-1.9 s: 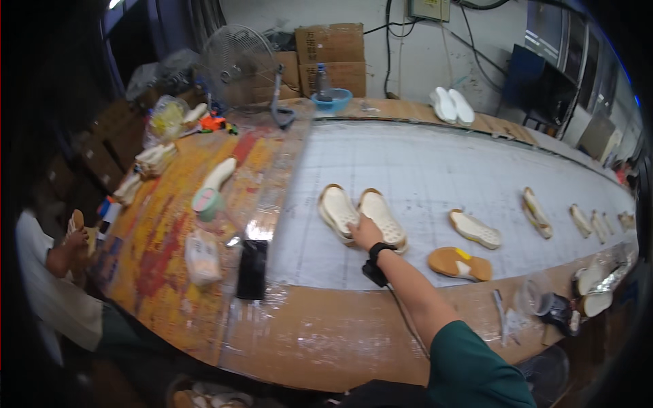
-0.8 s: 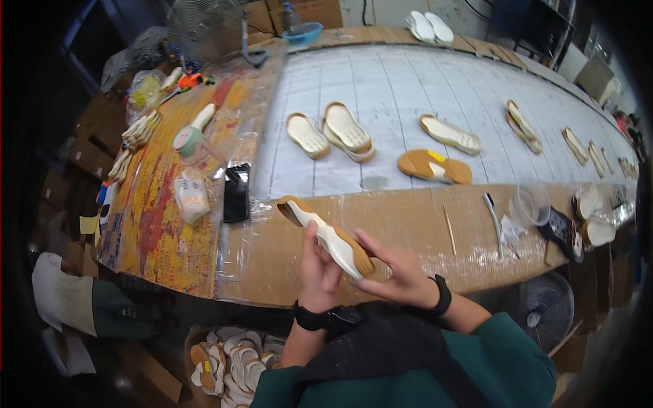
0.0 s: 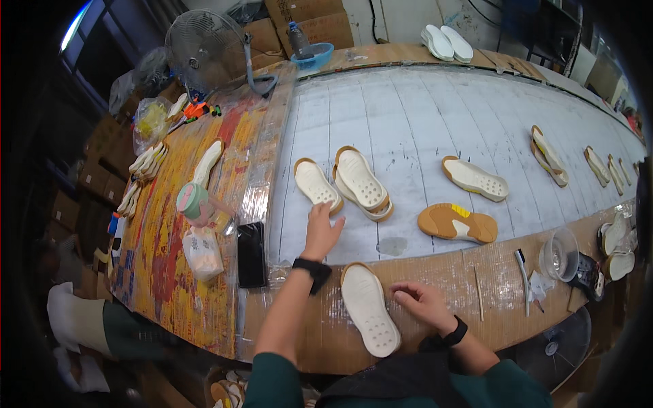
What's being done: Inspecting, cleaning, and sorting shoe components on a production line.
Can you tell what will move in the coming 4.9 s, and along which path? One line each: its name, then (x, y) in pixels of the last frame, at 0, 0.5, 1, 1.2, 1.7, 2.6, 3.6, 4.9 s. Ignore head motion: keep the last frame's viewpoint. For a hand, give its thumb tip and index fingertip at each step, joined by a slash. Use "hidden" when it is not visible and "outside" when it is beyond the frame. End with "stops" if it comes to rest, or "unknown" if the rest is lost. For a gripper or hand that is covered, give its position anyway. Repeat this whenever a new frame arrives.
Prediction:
white shoe sole with tan tread: (317, 185) (389, 265) (377, 312) (374, 319) (360, 306) (397, 299) stops
white shoe sole with tan tread: (360, 178) (360, 178) (360, 178) (360, 178) (360, 178) (344, 292) (368, 305) (373, 303)
white shoe sole with tan tread: (365, 207) (365, 207) (365, 207) (365, 207) (365, 207) (365, 207) (365, 207) (359, 339)
left hand: (338, 224)/(332, 210) (384, 324)/(390, 312) (392, 315)/(366, 283) (379, 308)/(356, 279) (362, 311)/(342, 281) (347, 306)/(328, 276) (371, 325)/(337, 297) (322, 330)/(348, 305)
right hand: (398, 296)/(393, 287) (395, 290)/(391, 266) (407, 330)/(409, 294) (398, 355)/(399, 311) (400, 249)/(393, 245) (408, 325)/(402, 306) (374, 240)/(370, 230) (394, 377)/(394, 343)

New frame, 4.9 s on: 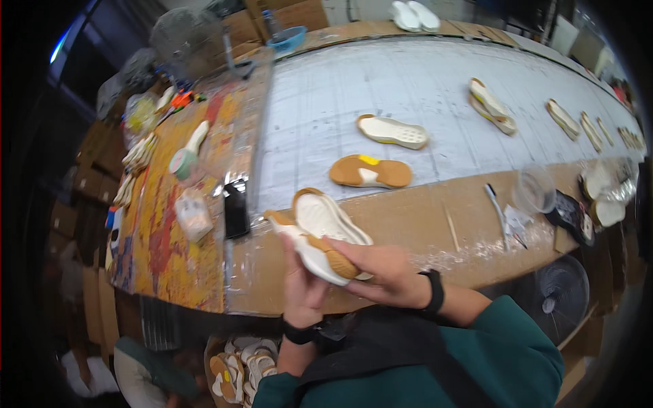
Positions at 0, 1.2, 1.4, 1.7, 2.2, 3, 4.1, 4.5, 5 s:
white shoe sole with tan tread: (312, 251) (392, 265) (402, 262) (419, 257) (445, 270) (437, 265) (484, 288) (491, 283) (507, 280)
white toothbrush with black bristles: (499, 215) (496, 210) (495, 214) (490, 206) (481, 224) (552, 180) (518, 285) (530, 284) (533, 285)
left hand: (280, 242)/(306, 228) (371, 268)/(378, 251) (378, 266)/(385, 250) (405, 293)/(399, 251) (427, 309)/(425, 270) (437, 286)/(421, 258) (469, 332)/(459, 287) (480, 327)/(469, 272) (498, 317)/(470, 246)
right hand: (347, 287)/(335, 242) (500, 238)/(505, 235) (501, 243)/(506, 233) (496, 246)/(494, 229) (478, 257)/(464, 253) (561, 187)/(561, 183) (539, 273)/(528, 261) (538, 294)/(529, 280) (538, 298)/(535, 278)

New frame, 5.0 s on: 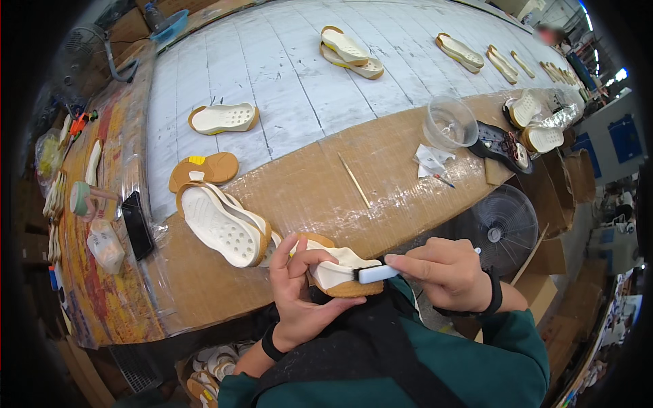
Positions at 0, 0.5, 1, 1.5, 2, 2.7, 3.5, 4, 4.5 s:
white shoe sole with tan tread: (340, 268) (346, 267) (360, 266) (368, 266) (379, 264) (388, 261) (397, 260) (403, 254) (405, 255)
white toothbrush with black bristles: (381, 272) (407, 270) (453, 253) (467, 258) (508, 243) (519, 237) (523, 231) (518, 228) (513, 224)
left hand: (361, 299)/(293, 232) (367, 295)/(283, 231) (374, 292)/(289, 225) (385, 289)/(302, 222) (393, 288)/(308, 221) (397, 284)/(315, 218) (412, 283)/(339, 214) (417, 284)/(347, 213) (418, 282)/(351, 210)
right hand: (413, 273)/(392, 258) (424, 273)/(405, 258) (438, 264)/(423, 247) (431, 270)/(419, 253) (446, 264)/(439, 247) (457, 263)/(451, 245) (458, 261)/(453, 244) (462, 263)/(456, 245) (458, 258)/(452, 242)

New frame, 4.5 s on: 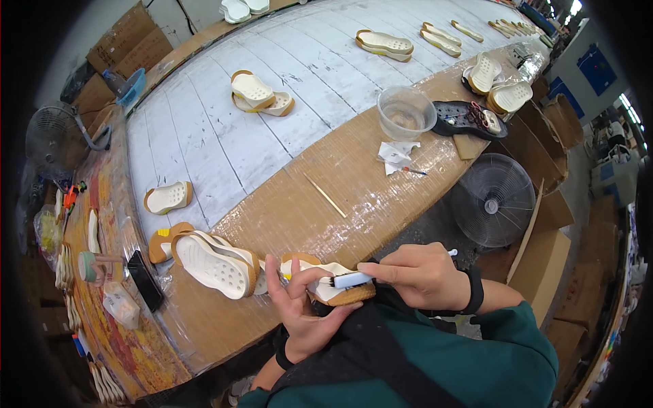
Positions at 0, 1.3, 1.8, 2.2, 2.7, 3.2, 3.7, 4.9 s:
white shoe sole with tan tread: (332, 283) (328, 254) (331, 267) (329, 265) (359, 263) (359, 259) (370, 256) (380, 237)
white toothbrush with black bristles: (354, 278) (382, 166) (433, 152) stops
small white wiping cloth: (397, 155) (397, 155) (387, 159) (391, 148) (318, 235) (339, 227) (347, 241) (427, 109)
left hand: (355, 302)/(271, 255) (344, 291)/(270, 260) (354, 292)/(278, 247) (353, 288)/(281, 249) (376, 288)/(325, 233) (375, 282)/(317, 227) (382, 279)/(326, 220) (395, 261)/(318, 211)
right hand: (392, 275)/(370, 267) (393, 178)/(385, 168) (397, 146)/(401, 147) (410, 140)/(412, 136) (366, 233)/(362, 225) (367, 216)/(367, 206) (366, 208)/(356, 204) (448, 102)/(443, 90)

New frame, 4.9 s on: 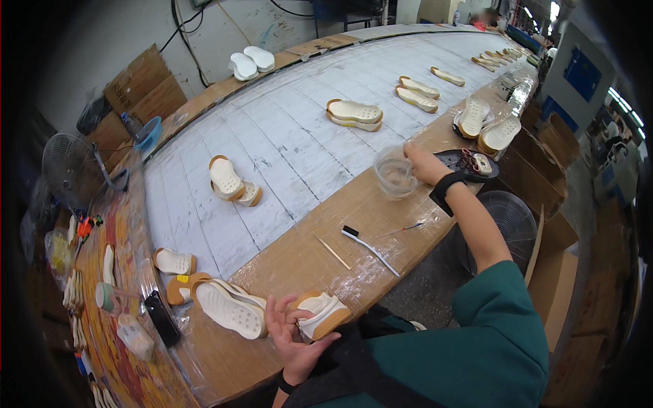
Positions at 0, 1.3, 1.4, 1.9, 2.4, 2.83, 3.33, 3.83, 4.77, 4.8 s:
white shoe sole with tan tread: (321, 314) (345, 333) (347, 332) (351, 330) (354, 330) (353, 328) (316, 315) (348, 340) (366, 330) (365, 331)
small white wiping cloth: (406, 166) (388, 336) (389, 339) (395, 334) (403, 328) (410, 293) (407, 195) (409, 333) (424, 326) (423, 326)
left hand: (337, 332)/(270, 294) (363, 363)/(313, 291) (363, 364)/(318, 291) (368, 362)/(330, 289) (367, 366)/(329, 290) (363, 359)/(312, 284) (343, 351)/(258, 295) (369, 378)/(318, 297) (385, 364)/(340, 286) (386, 365)/(340, 287)
right hand: (414, 166)/(408, 155) (386, 331)/(369, 327) (383, 335)/(367, 333) (387, 328)/(376, 332) (387, 333)/(377, 329) (400, 302)/(389, 296) (400, 200)/(400, 190) (384, 342)/(373, 344) (403, 325)/(391, 336) (403, 325)/(392, 336)

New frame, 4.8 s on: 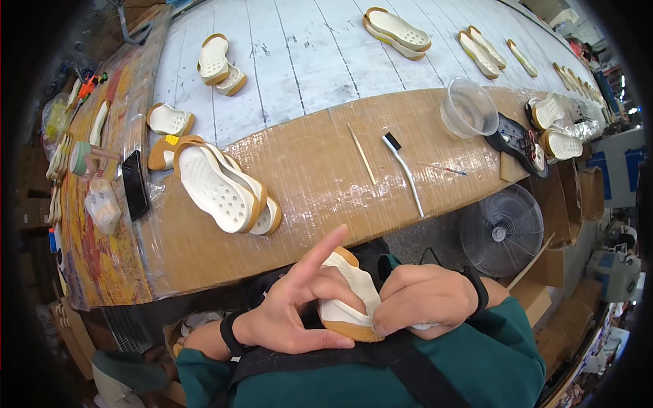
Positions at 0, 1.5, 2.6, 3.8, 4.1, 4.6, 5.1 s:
white shoe sole with tan tread: (270, 217) (270, 217) (238, 205) (262, 211) (267, 194) (128, 227) (216, 351)
white shoe sole with tan tread: (242, 180) (242, 180) (218, 199) (237, 207) (236, 197) (142, 216) (219, 358)
white shoe sole with tan tread: (217, 189) (217, 189) (201, 215) (207, 210) (209, 209) (143, 228) (222, 363)
white shoe sole with tan tread: (347, 296) (328, 283) (188, 233) (196, 230) (196, 225) (194, 246) (225, 369)
small white wiping cloth: (418, 326) (452, 153) (427, 131) stops
left hand: (351, 346)/(340, 222) (319, 326)/(286, 192) (185, 228)/(198, 207) (166, 266)/(178, 196) (160, 233)/(181, 189) (185, 246)/(167, 228) (221, 374)/(215, 360)
right hand: (397, 313)/(378, 323) (421, 156)/(421, 141) (231, 181)/(222, 180) (283, 155)/(246, 165) (268, 152)/(236, 166) (175, 241)/(180, 227) (186, 250)/(191, 251)

